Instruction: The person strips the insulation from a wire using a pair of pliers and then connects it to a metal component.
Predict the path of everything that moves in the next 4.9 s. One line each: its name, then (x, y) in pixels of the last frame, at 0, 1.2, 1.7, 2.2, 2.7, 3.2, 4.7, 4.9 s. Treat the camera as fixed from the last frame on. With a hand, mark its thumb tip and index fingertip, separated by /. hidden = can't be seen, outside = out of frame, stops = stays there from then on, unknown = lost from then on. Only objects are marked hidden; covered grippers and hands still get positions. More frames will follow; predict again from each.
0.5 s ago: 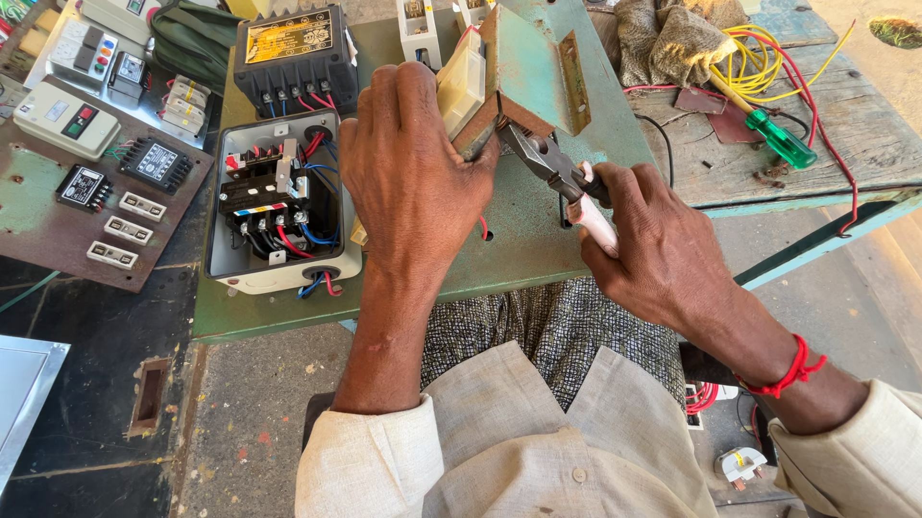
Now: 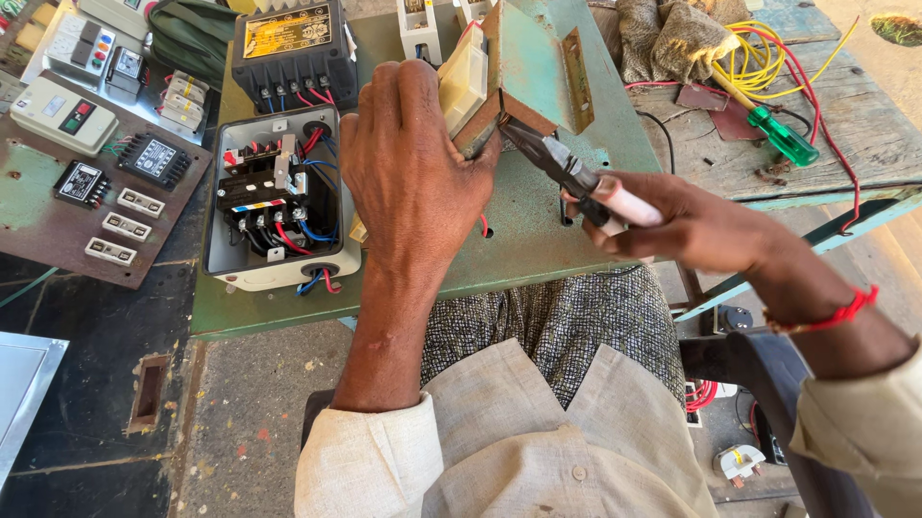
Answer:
right hand: (612, 253)/(576, 216) (593, 229)/(607, 159) (605, 227)/(587, 170) (610, 246)/(562, 203) (598, 250)/(577, 209) (588, 230)/(604, 156) (594, 234)/(586, 165) (589, 229)/(600, 154)

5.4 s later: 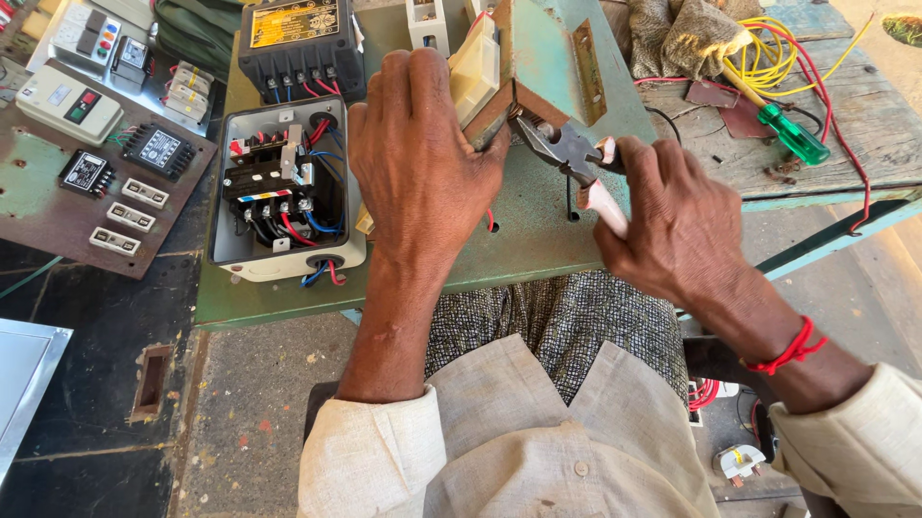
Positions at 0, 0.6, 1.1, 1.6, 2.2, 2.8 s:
pliers with pale pink handles: (585, 170) (590, 169) (592, 169) (727, 112) (755, 127) (755, 127)
teal metal bracket with cream switch block: (526, 68) (527, 65) (528, 70) (544, 73) (532, 65) (546, 79)
thin black wire: (569, 194) (569, 194) (569, 194) (569, 194) (569, 194) (562, 153)
left hand: (512, 126)/(449, 77) (512, 126)/(450, 73) (510, 124)/(449, 78) (522, 134)/(474, 83) (511, 135)/(466, 84) (519, 141)/(475, 87)
right hand: (604, 216)/(620, 145) (612, 219)/(618, 143) (612, 225)/(617, 151) (712, 157)/(751, 122) (595, 136)/(595, 111) (562, 188)/(576, 174)

